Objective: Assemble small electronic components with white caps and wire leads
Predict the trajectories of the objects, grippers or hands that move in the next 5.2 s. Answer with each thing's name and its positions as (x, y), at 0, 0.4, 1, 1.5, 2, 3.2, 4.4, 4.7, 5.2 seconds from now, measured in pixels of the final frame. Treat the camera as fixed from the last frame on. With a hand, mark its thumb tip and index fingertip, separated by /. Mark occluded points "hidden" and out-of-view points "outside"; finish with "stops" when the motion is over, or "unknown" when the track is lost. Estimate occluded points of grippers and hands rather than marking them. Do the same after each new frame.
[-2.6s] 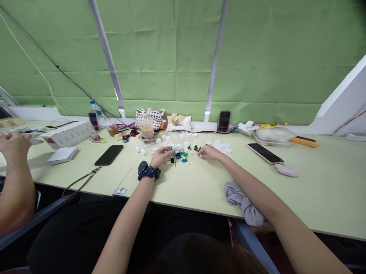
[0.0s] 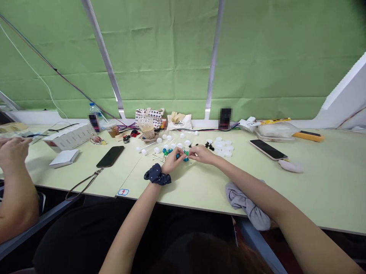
small blue component with metal stem: hidden (182, 154) (184, 158) (184, 157) (184, 158) (180, 157) (180, 157) (181, 157) (178, 167)
left hand: (185, 155)/(184, 154) (186, 159)/(183, 157) (189, 166)/(185, 163) (189, 165)/(185, 163) (186, 162)/(186, 158) (183, 159)/(182, 155) (183, 160)/(182, 155) (183, 160)/(182, 156) (182, 169)/(180, 165)
right hand: (189, 157)/(190, 159) (187, 151)/(186, 152) (186, 155)/(186, 156) (186, 154)/(186, 155) (186, 153)/(185, 152) (206, 155)/(201, 155) stops

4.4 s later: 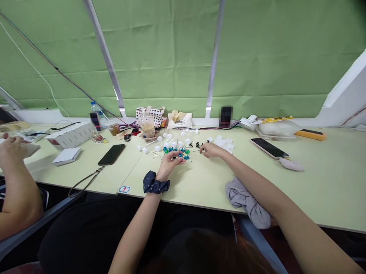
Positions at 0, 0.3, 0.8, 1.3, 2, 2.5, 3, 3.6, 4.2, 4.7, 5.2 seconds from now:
small blue component with metal stem: (181, 155) (181, 155) (179, 165) stops
left hand: (184, 158)/(183, 153) (184, 158)/(182, 154) (182, 167)/(181, 163) (181, 168)/(179, 164) (176, 167)/(177, 162) (180, 170)/(179, 165) (180, 167)/(180, 163) (181, 168)/(179, 163) stops
right hand: (207, 155)/(201, 154) (207, 155)/(201, 155) (206, 155)/(202, 154) (205, 153)/(201, 153) (184, 162)/(179, 163) (182, 165)/(177, 165) (182, 164)/(177, 164) (182, 164)/(178, 164) (182, 163)/(182, 164) stops

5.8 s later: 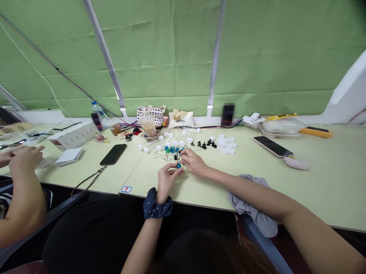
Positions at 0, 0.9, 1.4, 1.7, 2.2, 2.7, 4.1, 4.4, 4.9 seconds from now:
left hand: (183, 169)/(180, 166) (183, 168)/(179, 166) (183, 168)/(179, 166) (182, 169)/(178, 165) (182, 169)/(178, 165) (182, 170)/(179, 166) (173, 164)/(172, 163) stops
right hand: (182, 161)/(183, 165) (182, 161)/(182, 164) (180, 162)/(181, 163) (180, 163)/(183, 165) (182, 162)/(182, 164) (183, 165)/(183, 168) (208, 144)/(208, 140) (205, 143)/(208, 143) (197, 147)/(199, 147)

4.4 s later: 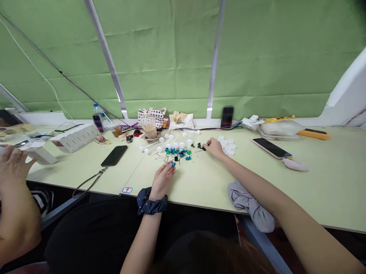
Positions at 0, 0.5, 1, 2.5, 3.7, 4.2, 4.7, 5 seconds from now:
small black plastic knob: (205, 145) (204, 147) (180, 165) stops
right hand: (205, 145)/(208, 145) (197, 148)/(199, 148) (181, 166)/(180, 165) (181, 159)/(180, 165) (180, 159)/(181, 168) (181, 160)/(180, 167) (181, 166)/(180, 163) (181, 165)/(179, 164)

